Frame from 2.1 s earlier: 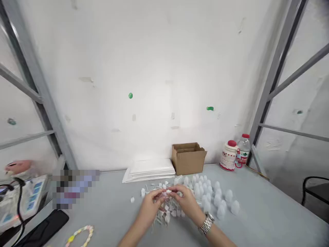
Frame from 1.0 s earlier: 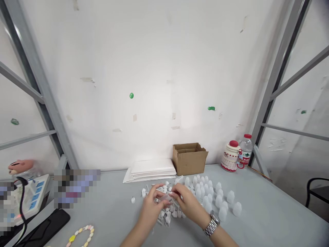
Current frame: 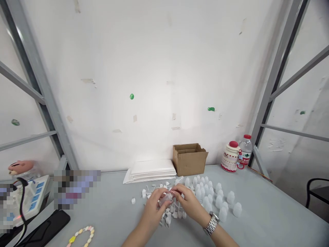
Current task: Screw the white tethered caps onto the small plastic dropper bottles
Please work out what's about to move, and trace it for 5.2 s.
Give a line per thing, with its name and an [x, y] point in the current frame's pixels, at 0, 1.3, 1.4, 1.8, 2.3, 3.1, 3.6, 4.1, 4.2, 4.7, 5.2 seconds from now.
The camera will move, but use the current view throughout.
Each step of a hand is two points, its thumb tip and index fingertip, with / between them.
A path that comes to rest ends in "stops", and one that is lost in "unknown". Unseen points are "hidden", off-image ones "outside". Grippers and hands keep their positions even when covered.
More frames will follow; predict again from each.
small plastic dropper bottle: [166, 199] [166, 201] [166, 201] [166, 202] [167, 200] [164, 199] [160, 190] [160, 190] [161, 190] [164, 193] [168, 195]
left hand: [170, 200]/[170, 194] [169, 204]/[170, 198] [169, 204]/[171, 198] [168, 205]/[170, 198] [169, 203]/[166, 193] [162, 201]/[167, 189] [163, 189]/[162, 183] [163, 188]/[164, 189] [163, 188]/[165, 190] [168, 193]/[166, 192] [172, 198]/[170, 193]
right hand: [172, 190]/[170, 196] [171, 189]/[175, 200] [171, 189]/[175, 201] [171, 190]/[175, 201] [171, 189]/[174, 201] [169, 195]/[173, 203] [179, 179]/[176, 188] [169, 197]/[166, 189] [168, 199]/[165, 193] [174, 187]/[174, 192] [177, 183]/[178, 190]

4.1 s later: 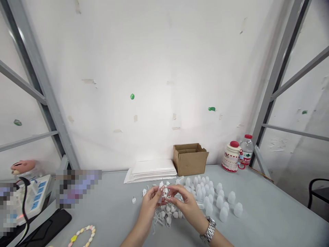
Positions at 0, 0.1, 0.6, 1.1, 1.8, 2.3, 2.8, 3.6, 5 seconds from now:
small plastic dropper bottle: [160, 189] [161, 190] [164, 192] [168, 195] [168, 195] [168, 195] [168, 195] [168, 195] [167, 199]
left hand: [163, 188]/[165, 189] [164, 188]/[166, 190] [169, 193]/[167, 191] [173, 198]/[170, 193] [172, 199]/[170, 193] [172, 199]/[170, 194] [172, 199]/[170, 194] [172, 199]/[171, 194] [171, 202]/[172, 196]
right hand: [169, 197]/[166, 189] [168, 199]/[165, 193] [175, 186]/[175, 192] [178, 183]/[179, 190] [176, 184]/[178, 191] [176, 184]/[177, 191] [176, 184]/[177, 190] [175, 185]/[178, 192] [174, 187]/[176, 194]

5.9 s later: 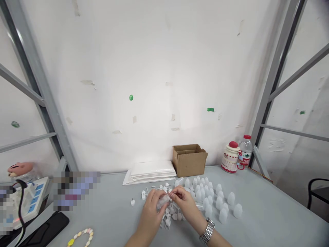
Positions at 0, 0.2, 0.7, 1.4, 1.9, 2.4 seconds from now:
small plastic dropper bottle: [163, 200] [164, 202] [163, 206] [162, 206] [162, 205] [141, 183]
left hand: [165, 201]/[166, 196] [168, 201]/[167, 195] [169, 207]/[165, 198] [170, 205]/[165, 199] [168, 206]/[166, 199] [144, 181]/[145, 176]
right hand: [169, 191]/[170, 197] [169, 191]/[170, 196] [167, 197]/[168, 202] [167, 197]/[168, 202] [166, 197]/[168, 202] [172, 190]/[170, 184]

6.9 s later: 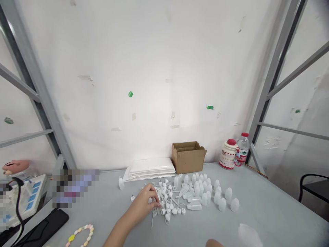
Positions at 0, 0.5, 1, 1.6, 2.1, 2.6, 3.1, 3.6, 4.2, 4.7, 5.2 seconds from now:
small plastic dropper bottle: hidden [191, 174] [166, 185] [165, 188] [163, 192] [165, 190] [164, 191] [163, 193] [162, 190] [163, 192] [165, 189]
thin white dropper tip: [159, 204] [157, 191] [155, 186] [157, 184] [157, 184] [157, 183] [159, 184] [159, 186] [159, 182] [160, 182] [164, 179]
left hand: [160, 203]/[159, 205] [159, 190]/[156, 194] [159, 187]/[154, 185] [156, 185]/[157, 182] [156, 184]/[156, 181] [157, 183]/[162, 182] [159, 185]/[163, 182] [159, 188]/[163, 185] [158, 187]/[166, 183] [159, 187]/[167, 185] [157, 182]/[166, 181]

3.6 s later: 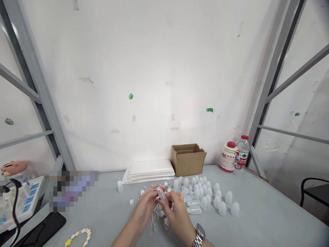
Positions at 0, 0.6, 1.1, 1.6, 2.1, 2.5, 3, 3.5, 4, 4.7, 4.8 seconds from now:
small plastic dropper bottle: [162, 196] [161, 194] [162, 196] [165, 192] [161, 198] [161, 198] [161, 200] [161, 198] [161, 198] [145, 185] [147, 186]
thin white dropper tip: [158, 189] [158, 185] [159, 185] [163, 182] [159, 187] [159, 187] [159, 187] [159, 186] [160, 186] [143, 178] [145, 179]
left hand: [158, 191]/[163, 188] [157, 190]/[165, 186] [158, 190]/[166, 188] [157, 185]/[165, 184] [158, 187]/[165, 185] [158, 190]/[165, 185] [157, 191]/[163, 189] [157, 193]/[164, 187] [158, 190]/[165, 186] [144, 181]/[145, 177] [146, 182]/[147, 178]
right hand: [161, 200]/[164, 204] [160, 197]/[164, 204] [164, 197]/[163, 205] [168, 193]/[161, 199] [164, 201]/[158, 206] [164, 201]/[158, 207] [162, 205]/[159, 209] [163, 202]/[160, 207] [163, 199]/[160, 205] [173, 198]/[172, 198] [172, 208]/[171, 207]

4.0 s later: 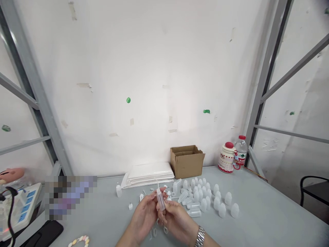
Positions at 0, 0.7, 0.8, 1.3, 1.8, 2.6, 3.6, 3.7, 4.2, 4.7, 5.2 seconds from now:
small plastic dropper bottle: [160, 201] [144, 188] [146, 189] [149, 191] [148, 192] [164, 202] [162, 205] [162, 205] [162, 204] [164, 202] [163, 201]
thin white dropper tip: [158, 189] [141, 181] [144, 182] [148, 184] [148, 185] [167, 196] hidden hidden hidden hidden hidden
white tethered cap: hidden hidden hidden [168, 219] [168, 212] [168, 194] [168, 200] [167, 200] [167, 201] [167, 200] [167, 197]
left hand: [156, 194]/[164, 189] [143, 184]/[144, 180] [145, 185]/[146, 181] [153, 187]/[151, 185] [154, 188]/[152, 187] [171, 208]/[169, 204] [165, 207]/[167, 201] [164, 208]/[167, 201] [163, 206]/[167, 199] [161, 204]/[167, 196] [162, 204]/[167, 196]
right hand: [162, 202]/[159, 208] [173, 201]/[171, 201] [171, 212]/[171, 211] [168, 226]/[166, 214] [169, 214]/[168, 213] [168, 193]/[168, 193] [168, 199]/[168, 201] [169, 197]/[170, 205] [167, 201]/[169, 207] [169, 200]/[168, 204] [168, 190]/[170, 208]

